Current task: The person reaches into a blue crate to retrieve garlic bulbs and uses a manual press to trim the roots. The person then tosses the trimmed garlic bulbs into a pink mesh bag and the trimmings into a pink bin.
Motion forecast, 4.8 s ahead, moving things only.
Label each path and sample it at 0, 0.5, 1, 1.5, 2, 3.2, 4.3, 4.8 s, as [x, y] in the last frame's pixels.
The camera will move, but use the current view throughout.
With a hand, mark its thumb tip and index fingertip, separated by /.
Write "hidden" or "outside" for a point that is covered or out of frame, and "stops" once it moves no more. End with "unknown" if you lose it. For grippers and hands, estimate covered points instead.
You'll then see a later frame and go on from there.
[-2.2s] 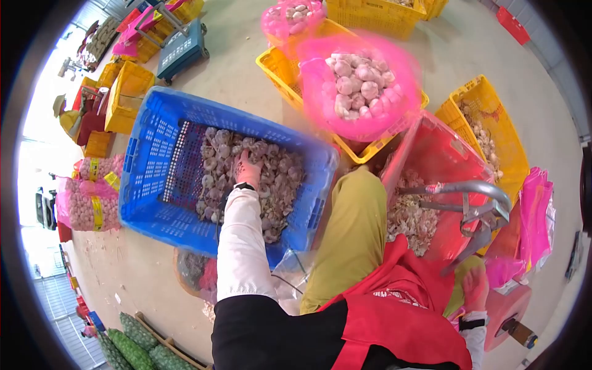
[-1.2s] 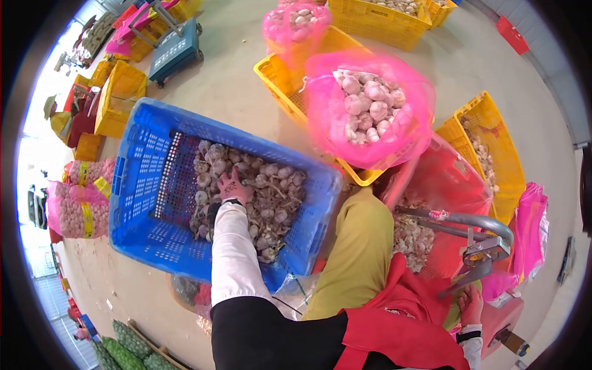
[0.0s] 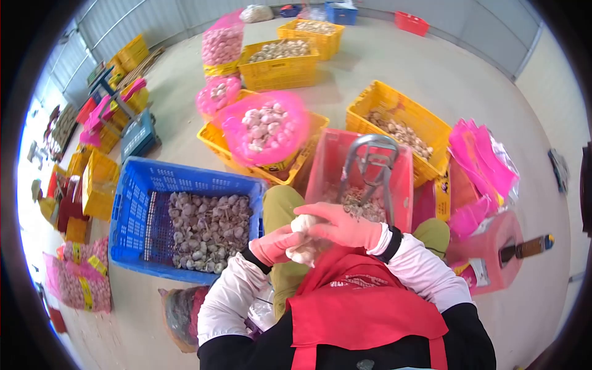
white garlic bulb: [305, 225] [350, 226] [355, 208] [364, 193] [365, 213] [358, 214] [371, 195] [370, 192]
white garlic bulb: [303, 253] hidden hidden hidden [353, 229] [341, 220] [361, 211] [360, 207]
left hand: [298, 237]/[316, 235] [356, 238]/[353, 220] [355, 215]/[354, 204] [367, 193]/[369, 189] [364, 209]/[366, 209] [351, 226]/[353, 197] [371, 203]/[372, 191] [365, 195]/[370, 191]
right hand: [314, 232]/[301, 211] [363, 226]/[354, 227] [389, 216]/[392, 202] [384, 213]/[389, 200] [366, 219]/[370, 203] [360, 221]/[355, 216] [390, 214]/[393, 202] [391, 214]/[395, 205]

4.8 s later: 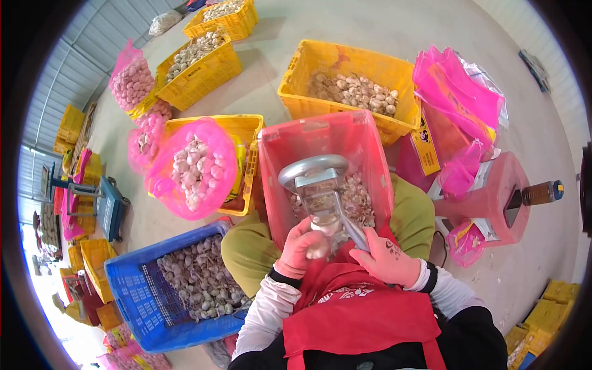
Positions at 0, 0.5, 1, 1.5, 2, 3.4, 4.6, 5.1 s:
white garlic bulb: [325, 224] [325, 226] [321, 253] [312, 253] [175, 180] hidden hidden hidden
white garlic bulb: [317, 249] [318, 246] [307, 261] [306, 275] [203, 209] [323, 227] [311, 238] [330, 231]
left hand: [319, 235]/[326, 219] [321, 234]/[326, 220] [324, 268]/[320, 232] [313, 268]/[313, 235] [177, 200]/[196, 186] [328, 236]/[326, 210] [298, 226]/[315, 224] [318, 230]/[330, 221]
right hand: [355, 254]/[360, 232] [346, 234]/[350, 217] [328, 253]/[324, 246] [332, 256]/[322, 250] [327, 263]/[322, 258] [353, 253]/[358, 227] [357, 254]/[359, 228] [359, 261]/[362, 242]

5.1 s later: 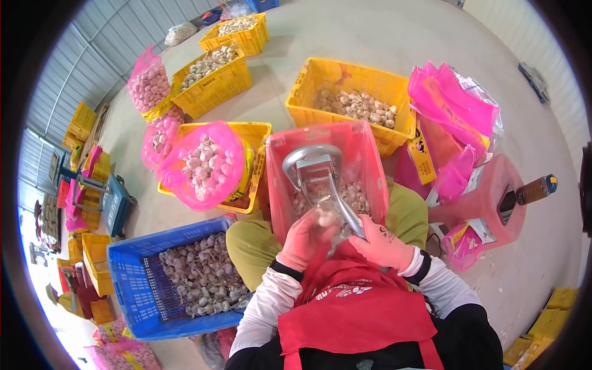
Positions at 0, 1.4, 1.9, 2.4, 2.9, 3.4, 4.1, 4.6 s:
white garlic bulb: [327, 216] [324, 231] [305, 238] [287, 234] [205, 179] hidden hidden hidden
left hand: [315, 215]/[327, 208] [311, 241]/[304, 225] [288, 238]/[310, 232] [273, 235]/[293, 229] [195, 183]/[212, 177] [205, 271]/[203, 267] [210, 250]/[200, 250] [191, 240]/[204, 245]
right hand: [353, 240]/[356, 225] [328, 239]/[321, 215] [327, 227]/[324, 219] [330, 243]/[324, 234] [317, 246]/[317, 243] [325, 252]/[326, 249] [319, 255]/[320, 253] [291, 247]/[285, 238]

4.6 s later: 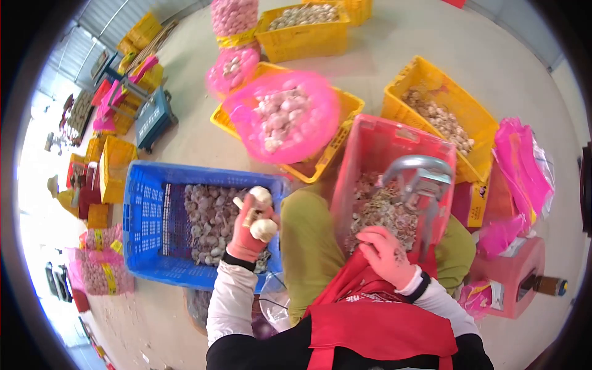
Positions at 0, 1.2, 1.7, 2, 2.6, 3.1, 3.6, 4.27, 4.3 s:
white garlic bulb: [260, 197] [392, 234] [403, 224] [401, 246] [402, 242] [409, 224] stops
white garlic bulb: [264, 229] [383, 258] [392, 249] [388, 268] [392, 267] [400, 252] [401, 249] [398, 247] [396, 248]
metal garlic trimming press with lever: [426, 189] [431, 192] [417, 188] [422, 188] [422, 188] [427, 190] [428, 190] [417, 193] [415, 191]
left hand: [246, 195]/[260, 206] [384, 224]/[396, 226] [391, 216]/[405, 225] [398, 243]/[399, 235] [404, 254]/[403, 233] [414, 231]/[410, 216] [413, 225]/[410, 218] [408, 224]/[407, 219] [408, 225]/[407, 220]
right hand: [364, 248]/[363, 237] [434, 262]/[435, 243] [419, 246]/[427, 226] [406, 266]/[420, 241] [416, 256]/[427, 235] [429, 259]/[435, 239] [429, 261]/[435, 242] [418, 245]/[425, 227] [417, 243]/[425, 225]

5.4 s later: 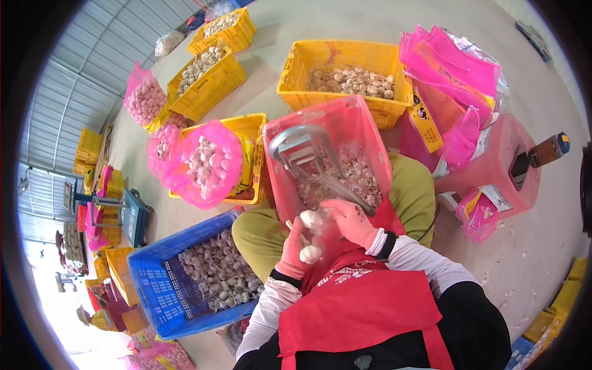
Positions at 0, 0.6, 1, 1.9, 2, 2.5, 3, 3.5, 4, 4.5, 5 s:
white garlic bulb: [312, 219] [307, 224] [203, 182] hidden hidden hidden hidden hidden hidden hidden hidden
white garlic bulb: [310, 253] [303, 255] [218, 203] [304, 217] [305, 211] [313, 195] [313, 192] [317, 194] [311, 199] [312, 192] [313, 194]
left hand: [297, 220]/[317, 221] [294, 222]/[309, 222] [193, 189]/[208, 179] [302, 227]/[306, 205] [298, 222]/[300, 202] [304, 200]/[311, 185] [301, 196]/[311, 185] [301, 196]/[311, 185] [296, 202]/[311, 189] [297, 199]/[314, 186] [300, 196]/[314, 183]
right hand: [328, 216]/[321, 205] [318, 228]/[312, 215] [324, 231]/[321, 223] [325, 226]/[314, 196] [339, 210]/[339, 178] [342, 216]/[345, 196] [345, 220]/[350, 203] [344, 204]/[344, 190] [343, 217]/[348, 202] [344, 221]/[352, 214] [344, 216]/[346, 207]

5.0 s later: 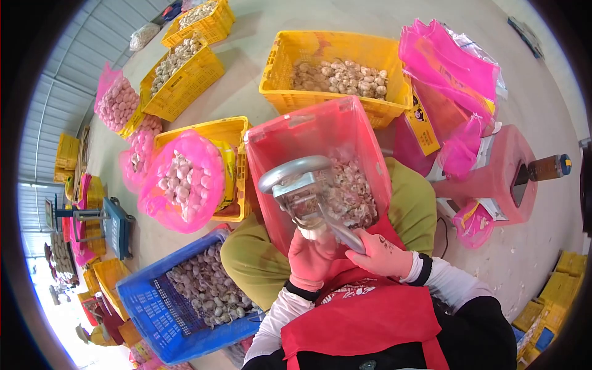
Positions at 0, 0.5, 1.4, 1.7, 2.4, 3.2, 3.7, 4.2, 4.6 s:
white garlic bulb: [313, 228] [312, 230] [315, 260] [316, 266] [313, 259] [316, 234] [320, 258] [324, 265] [319, 264]
left hand: [298, 231]/[313, 215] [293, 230]/[315, 213] [303, 268]/[317, 241] [307, 271]/[313, 255] [313, 264]/[307, 242] [321, 239]/[319, 222] [322, 265]/[316, 240] [314, 263]/[318, 248] [299, 255]/[309, 243]
right hand: [349, 255]/[350, 242] [348, 248]/[346, 234] [318, 274]/[310, 246] [318, 281]/[306, 259] [342, 253]/[352, 233] [345, 248]/[346, 229] [327, 272]/[320, 252] [328, 255]/[326, 250] [324, 277]/[321, 268]

